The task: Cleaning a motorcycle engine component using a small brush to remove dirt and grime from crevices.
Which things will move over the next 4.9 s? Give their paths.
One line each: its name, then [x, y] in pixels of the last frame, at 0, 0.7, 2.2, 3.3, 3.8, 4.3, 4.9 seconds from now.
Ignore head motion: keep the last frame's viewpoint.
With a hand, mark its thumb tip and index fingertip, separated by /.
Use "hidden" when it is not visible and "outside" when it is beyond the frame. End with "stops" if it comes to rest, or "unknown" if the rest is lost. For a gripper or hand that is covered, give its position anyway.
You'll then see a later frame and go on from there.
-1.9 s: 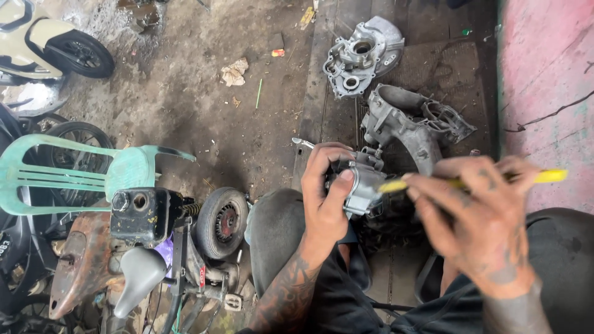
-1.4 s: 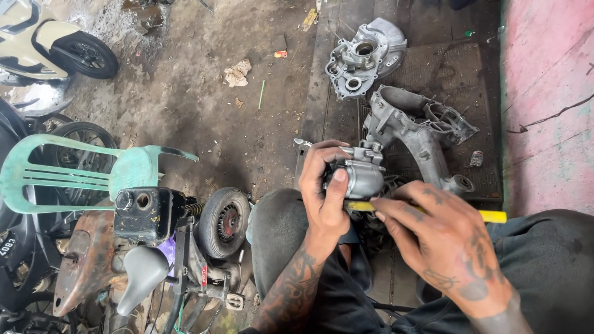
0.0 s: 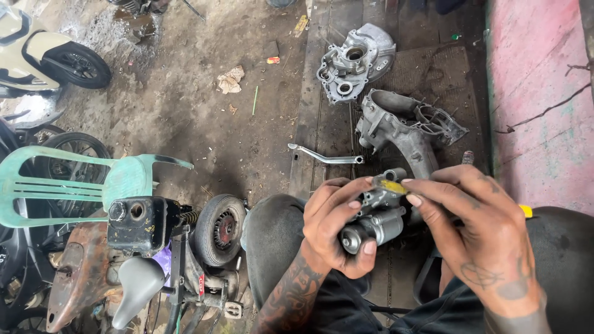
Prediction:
silver metal carburetor: [377, 212] [374, 220] [357, 209] [434, 158] [362, 166] [350, 166] [356, 193]
small yellow-handled brush: [450, 198] [456, 220] [447, 181] hidden [416, 187] [463, 195] [471, 194]
left hand: [372, 240]/[358, 206] [370, 262]/[353, 250] [349, 231]/[315, 179] [428, 196]/[396, 128] [325, 164]/[354, 147] [326, 168]/[354, 140] [353, 219]/[358, 139]
right hand: [419, 197]/[408, 180] [422, 221]/[410, 206] [435, 187]/[420, 165] [490, 149]/[451, 139] [428, 203]/[398, 167] [415, 187]/[429, 191] [433, 190]/[447, 189]

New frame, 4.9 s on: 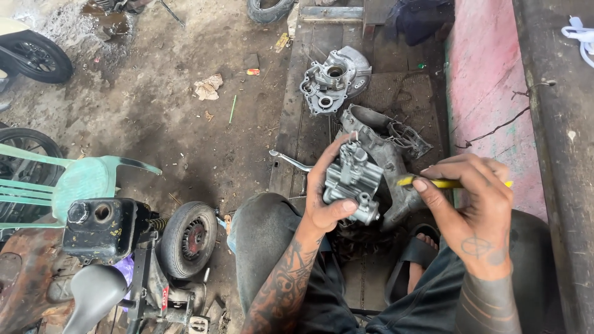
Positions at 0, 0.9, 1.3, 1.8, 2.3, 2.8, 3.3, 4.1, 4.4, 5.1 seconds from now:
silver metal carburetor: [353, 182] [366, 208] [365, 211] [361, 214] [363, 218] [358, 219] [369, 211] [360, 209] [354, 209] [358, 205]
small yellow-handled brush: [447, 184] [449, 184] [476, 169] [459, 175] [460, 181] [454, 187] [451, 198] [458, 191] [449, 193] [467, 178]
left hand: [352, 203]/[354, 136] [360, 225]/[379, 166] [344, 219]/[369, 172] [333, 201]/[370, 177] [336, 203]/[374, 182] [331, 201]/[370, 182] [354, 211]/[370, 174] [328, 204]/[359, 170] [322, 204]/[356, 172] [328, 196]/[359, 170]
right hand: [416, 181]/[428, 180] [403, 199]/[411, 198] [429, 170]/[439, 167] [417, 180]/[428, 176] [420, 187]/[428, 183] [414, 195]/[422, 193] [410, 189]/[417, 186] [415, 192]/[422, 187] [406, 196]/[413, 191] [421, 176]/[429, 172]

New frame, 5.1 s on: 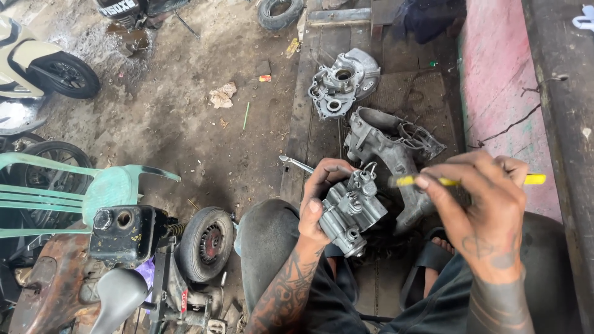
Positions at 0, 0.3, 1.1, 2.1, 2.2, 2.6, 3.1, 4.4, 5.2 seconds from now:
silver metal carburetor: [351, 211] [350, 205] [351, 201] [366, 223] [376, 234] [386, 244] [388, 245] [391, 242] [393, 240]
small yellow-handled brush: [464, 181] [455, 186] [461, 181] [471, 182] [469, 184] [457, 194] [468, 187] [453, 196] [454, 190]
left hand: [318, 202]/[354, 175] [319, 193]/[352, 170] [313, 184]/[359, 166] [384, 264]/[357, 196] [387, 280]/[368, 208] [389, 288]/[385, 215] [398, 281]/[392, 217] [397, 284]/[365, 241] [402, 280]/[374, 237]
right hand: [417, 180]/[425, 176] [401, 187]/[410, 181] [411, 177]/[420, 177] [449, 181]/[460, 176] [452, 183]/[464, 177] [428, 219]/[429, 210] [431, 213]/[436, 207] [430, 219]/[436, 206] [425, 218]/[432, 207]

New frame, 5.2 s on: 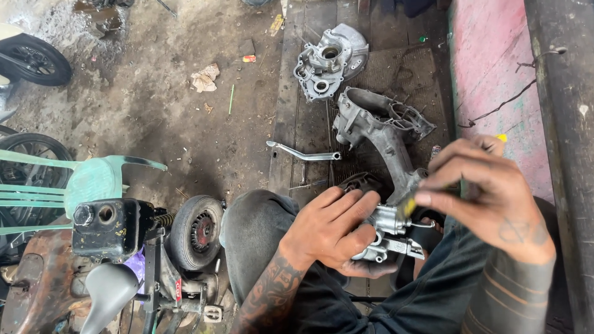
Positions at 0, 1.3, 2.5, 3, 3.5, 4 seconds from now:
silver metal carburetor: [384, 234] [381, 242] [368, 261] [372, 225] [346, 238] [323, 220]
small yellow-handled brush: [447, 178] [450, 179] [484, 154] [478, 150] [422, 172] [413, 189]
left hand: [394, 274]/[364, 232] [391, 286]/[356, 239] [360, 251]/[372, 266] [353, 241]/[349, 243] [364, 274]/[318, 240] [315, 228]/[300, 195]
right hand: [417, 208]/[424, 197] [418, 206]/[431, 195] [459, 155]/[477, 149] [451, 145]/[469, 148] [396, 173]/[401, 175] [395, 197]/[403, 188]

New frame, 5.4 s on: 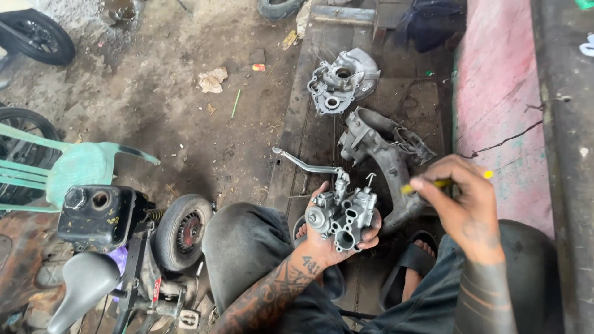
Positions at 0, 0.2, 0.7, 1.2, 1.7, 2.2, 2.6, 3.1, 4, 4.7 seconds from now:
silver metal carburetor: [342, 213] [346, 217] [340, 212] [350, 219] [348, 215] [353, 222] [351, 222] [351, 222] [351, 223] [344, 213]
small yellow-handled brush: [442, 183] [422, 185] [425, 192] [427, 182] [426, 185] [423, 188] [428, 187] [426, 190] [429, 190] [436, 184]
left hand: [328, 182]/[369, 209] [321, 186]/[370, 205] [317, 185]/[366, 200] [325, 189]/[373, 205] [323, 189]/[368, 202] [331, 194]/[364, 203] [328, 196]/[360, 199] [328, 196]/[374, 204] [326, 198]/[373, 205] [315, 192]/[359, 195]
right hand: [413, 183]/[421, 187] [397, 185]/[407, 189] [398, 193]/[408, 195] [397, 178]/[406, 186] [393, 180]/[406, 189] [389, 185]/[400, 192] [393, 188]/[404, 191] [391, 187]/[405, 192] [393, 187]/[406, 192] [407, 182]/[421, 189]

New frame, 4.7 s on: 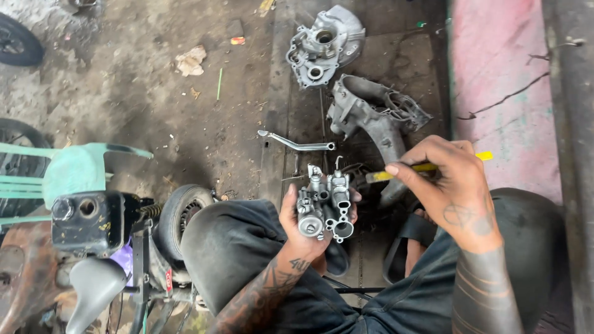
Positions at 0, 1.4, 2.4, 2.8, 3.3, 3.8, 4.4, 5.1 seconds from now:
silver metal carburetor: [325, 205] [323, 202] [323, 206] [322, 210] [325, 215] [330, 215] [328, 214] [314, 211]
small yellow-handled brush: [422, 168] [398, 175] [390, 171] [391, 173] [406, 172] [399, 178] [389, 186] [396, 189]
left hand: [292, 186]/[341, 184] [290, 191]/[310, 171] [292, 200]/[304, 179] [293, 189]/[322, 179] [301, 192]/[329, 195] [311, 209]/[321, 189] [335, 233]/[317, 192] [323, 237]/[299, 194]
right hand: [389, 168]/[405, 175] [351, 187]/[365, 181] [350, 186]/[365, 176] [357, 180]/[368, 179] [368, 183]/[381, 182] [364, 176]/[377, 181] [358, 184]/[369, 182] [394, 200]/[387, 186]

